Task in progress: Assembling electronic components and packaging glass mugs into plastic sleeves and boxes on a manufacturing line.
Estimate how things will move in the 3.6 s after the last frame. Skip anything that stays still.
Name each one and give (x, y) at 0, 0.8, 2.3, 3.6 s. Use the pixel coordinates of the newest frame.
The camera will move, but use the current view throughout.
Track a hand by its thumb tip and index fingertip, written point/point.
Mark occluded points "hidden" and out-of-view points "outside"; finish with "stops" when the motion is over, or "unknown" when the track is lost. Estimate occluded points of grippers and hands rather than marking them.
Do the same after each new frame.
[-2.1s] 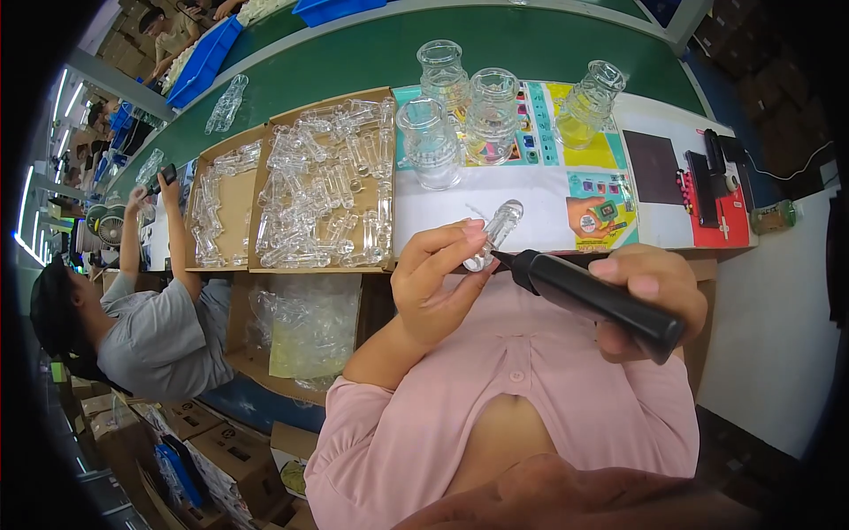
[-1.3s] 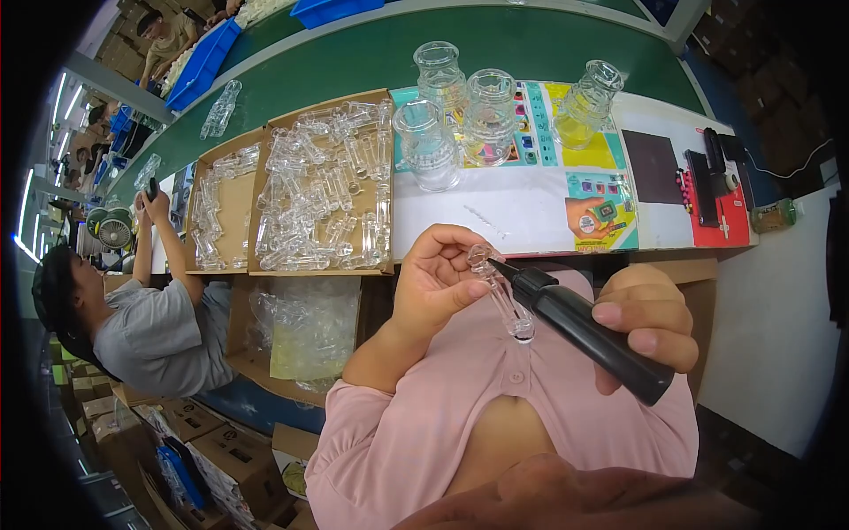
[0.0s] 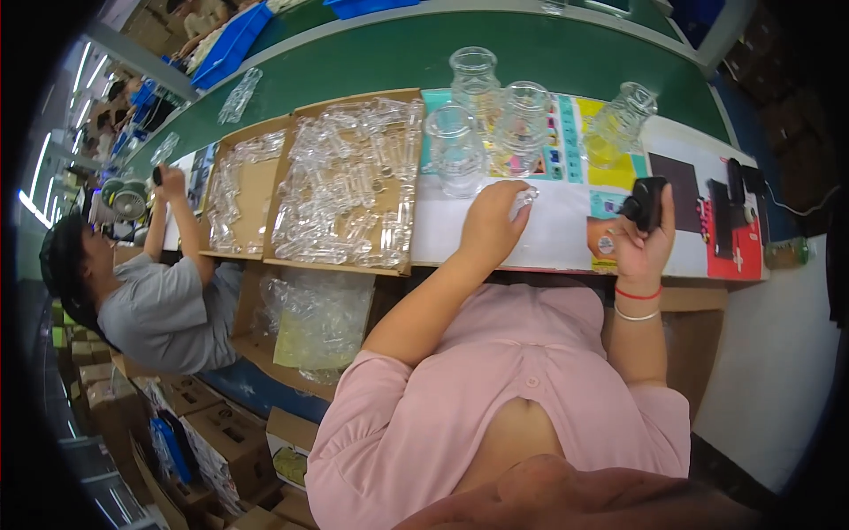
black glue bottle with nozzle: (645, 204) (635, 208) (644, 271) (634, 278)
small clear plastic arm piece: (525, 199) (501, 190) stops
left hand: (526, 210)/(523, 186) (350, 253)/(352, 233) (523, 277)/(521, 234) (523, 282)/(528, 253)
right hand: (669, 188)/(655, 191) (655, 193)/(639, 191) (689, 280)/(681, 223) (659, 289)/(676, 232)

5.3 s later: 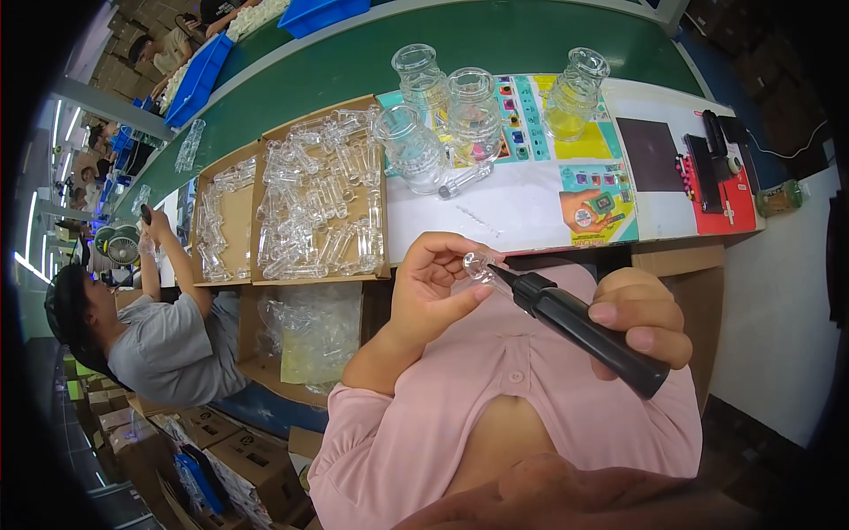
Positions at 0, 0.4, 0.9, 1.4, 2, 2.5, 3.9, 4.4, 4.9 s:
black glue bottle with nozzle: (588, 333) (595, 295) (655, 152) (682, 145) (668, 151) stops
small clear plastic arm piece: (483, 266) (493, 263) (512, 251) (518, 244) (519, 230) (544, 213) (527, 270) (530, 278) (533, 287)
clear mug-shaped body: (411, 148) (411, 148) (411, 148) (411, 148) (411, 148) (411, 148) (464, 236) (551, 381) (477, 239)
left hand: (488, 293)/(471, 248) (488, 286)/(472, 250) (500, 254)/(486, 219) (510, 224)/(520, 217) (515, 215)/(516, 211) (441, 181)/(379, 144) (474, 309)/(440, 219) (517, 386)/(537, 339) (474, 287)/(470, 216)
right hand: (587, 380)/(637, 336) (602, 345)/(647, 268) (667, 179)/(656, 157) (671, 138)/(678, 132) (661, 211)/(702, 184) (561, 207)/(561, 174) (532, 284)/(536, 234) (618, 349)/(541, 316) (528, 177)/(489, 183)

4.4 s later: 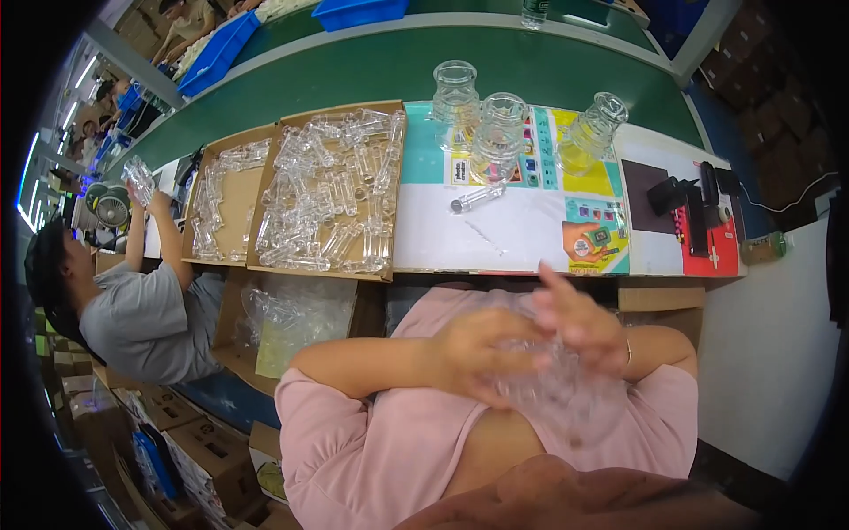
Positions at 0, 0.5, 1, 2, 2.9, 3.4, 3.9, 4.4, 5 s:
small clear plastic arm piece: (478, 197) (478, 197) (478, 197) (478, 197) (562, 225) (558, 266) (551, 284) (549, 270) (546, 252)
small clear plastic arm piece: (535, 295) (538, 304) (508, 256) (383, 274) (400, 289) (431, 290) (432, 294) (431, 284) (429, 274)
clear mug-shaped body: (557, 387) (497, 250) (457, 281) (406, 242) (441, 237) (488, 240) (491, 254) (526, 385) (485, 227)
left hand: (515, 395)/(543, 349) (489, 296)/(485, 230) (466, 321)/(439, 239) (388, 270)/(392, 216) (435, 296)/(410, 217) (488, 299)/(456, 221) (488, 306)/(465, 225) (498, 387)/(520, 338) (485, 282)/(459, 211)
right hand: (619, 359)/(554, 325) (547, 201)/(510, 201) (525, 263)/(518, 238) (481, 233)/(473, 210) (563, 242)/(548, 204) (555, 282)/(546, 228) (543, 306)/(538, 249) (572, 366)/(502, 325) (579, 198)/(534, 182)

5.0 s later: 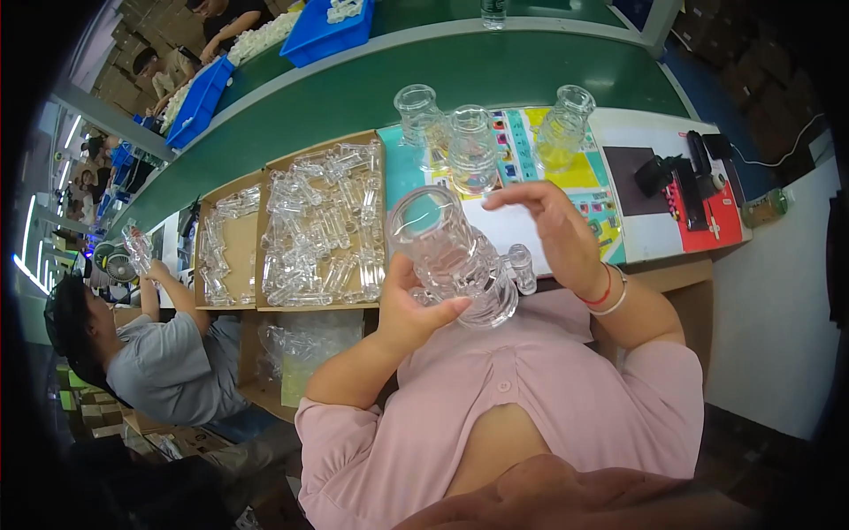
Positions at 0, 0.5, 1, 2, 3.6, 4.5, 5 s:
black glue bottle with nozzle: (654, 175) (654, 175) (654, 175) (654, 175) (697, 191) (611, 285) (609, 286)
small clear plastic arm piece: (523, 269) (422, 175) (369, 75) (335, 111) stops
small clear plastic arm piece: (423, 297) hidden hidden (299, 123) stops
clear mug-shaped body: (454, 257) (406, 247) (342, 62) (317, 108) stops
left hand: (472, 302)/(440, 235) (407, 261)/(409, 241) (377, 78)/(357, 67) (253, 221)/(250, 210) (502, 278)/(485, 250) (507, 309)/(478, 287) (504, 308)/(478, 291)
right hand: (551, 209)/(507, 198) (535, 269)/(533, 257) (538, 276)/(534, 267) (543, 271)/(538, 262) (721, 236)/(715, 184) (628, 307)/(623, 246) (623, 306)/(617, 249)

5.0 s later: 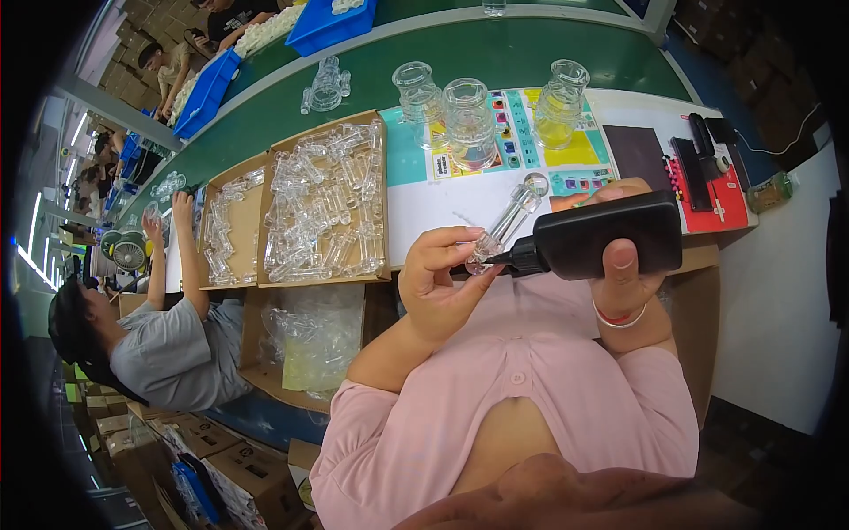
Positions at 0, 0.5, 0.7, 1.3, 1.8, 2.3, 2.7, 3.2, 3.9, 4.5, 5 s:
black glue bottle with nozzle: (600, 238) (601, 239) (596, 260) (581, 305) (589, 321) (584, 325) (588, 295) (576, 174) (581, 180) (592, 187) (594, 243)
small clear plastic arm piece: (508, 223) (506, 225) (501, 226) (496, 240) (503, 283) (487, 268) (496, 253) (414, 183) (400, 189) stops
left hand: (497, 270)/(468, 247) (493, 268)/(470, 247) (491, 265)/(472, 248) (486, 266)/(470, 238) (488, 288)/(483, 240) (485, 285)/(479, 239) (489, 275)/(473, 238) (418, 188)/(404, 175) (373, 194)/(358, 181) (477, 249)/(468, 216) (484, 258)/(467, 227)
right hand: (613, 250)/(604, 196) (612, 251)/(604, 201) (594, 273)/(602, 219) (568, 341)/(598, 278) (584, 365)/(618, 299) (569, 370)/(608, 315) (571, 327)/(605, 270) (597, 156)/(582, 160) (597, 160)/(589, 171) (621, 171)/(594, 146) (597, 264)/(606, 192)

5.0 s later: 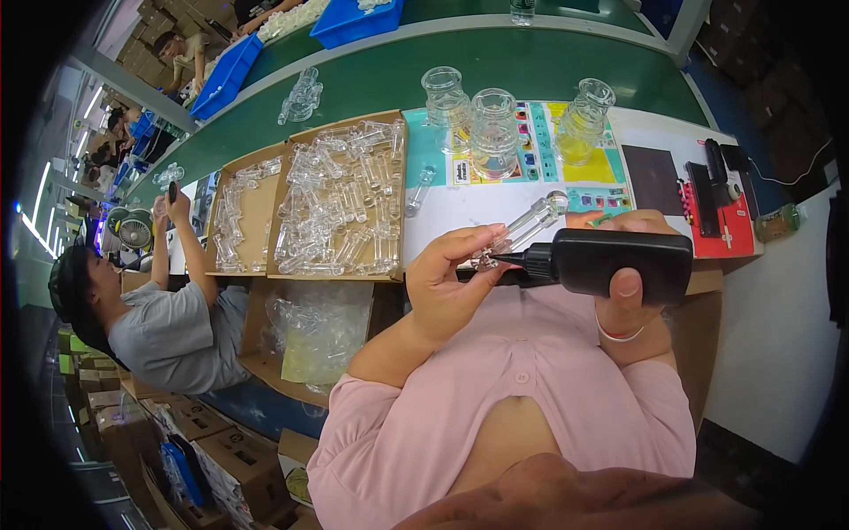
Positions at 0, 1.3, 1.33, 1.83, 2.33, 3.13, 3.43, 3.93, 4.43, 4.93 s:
black glue bottle with nozzle: (613, 265) (603, 300) (601, 306) (601, 332) (598, 340) (588, 345) (614, 297) (677, 167) (670, 166) (669, 165)
small clear plastic arm piece: (521, 229) (512, 240) (511, 239) (516, 264) (515, 289) (510, 267) (510, 259) (557, 283) (542, 284) (525, 221)
left hand: (501, 268)/(489, 237) (490, 273)/(496, 248) (490, 273)/(497, 248) (499, 282)/(497, 242) (502, 300)/(494, 250) (499, 286)/(482, 251) (499, 278)/(488, 249) (548, 310)/(573, 288) (539, 335)/(561, 285) (519, 213)/(512, 193)
right hand: (614, 286)/(627, 217) (595, 312)/(620, 261) (589, 317)/(618, 268) (578, 356)/(626, 321) (587, 377)/(627, 334) (574, 374)/(610, 339) (600, 320)/(652, 257) (682, 186)/(679, 174) (664, 157)/(679, 155) (662, 161)/(695, 149)

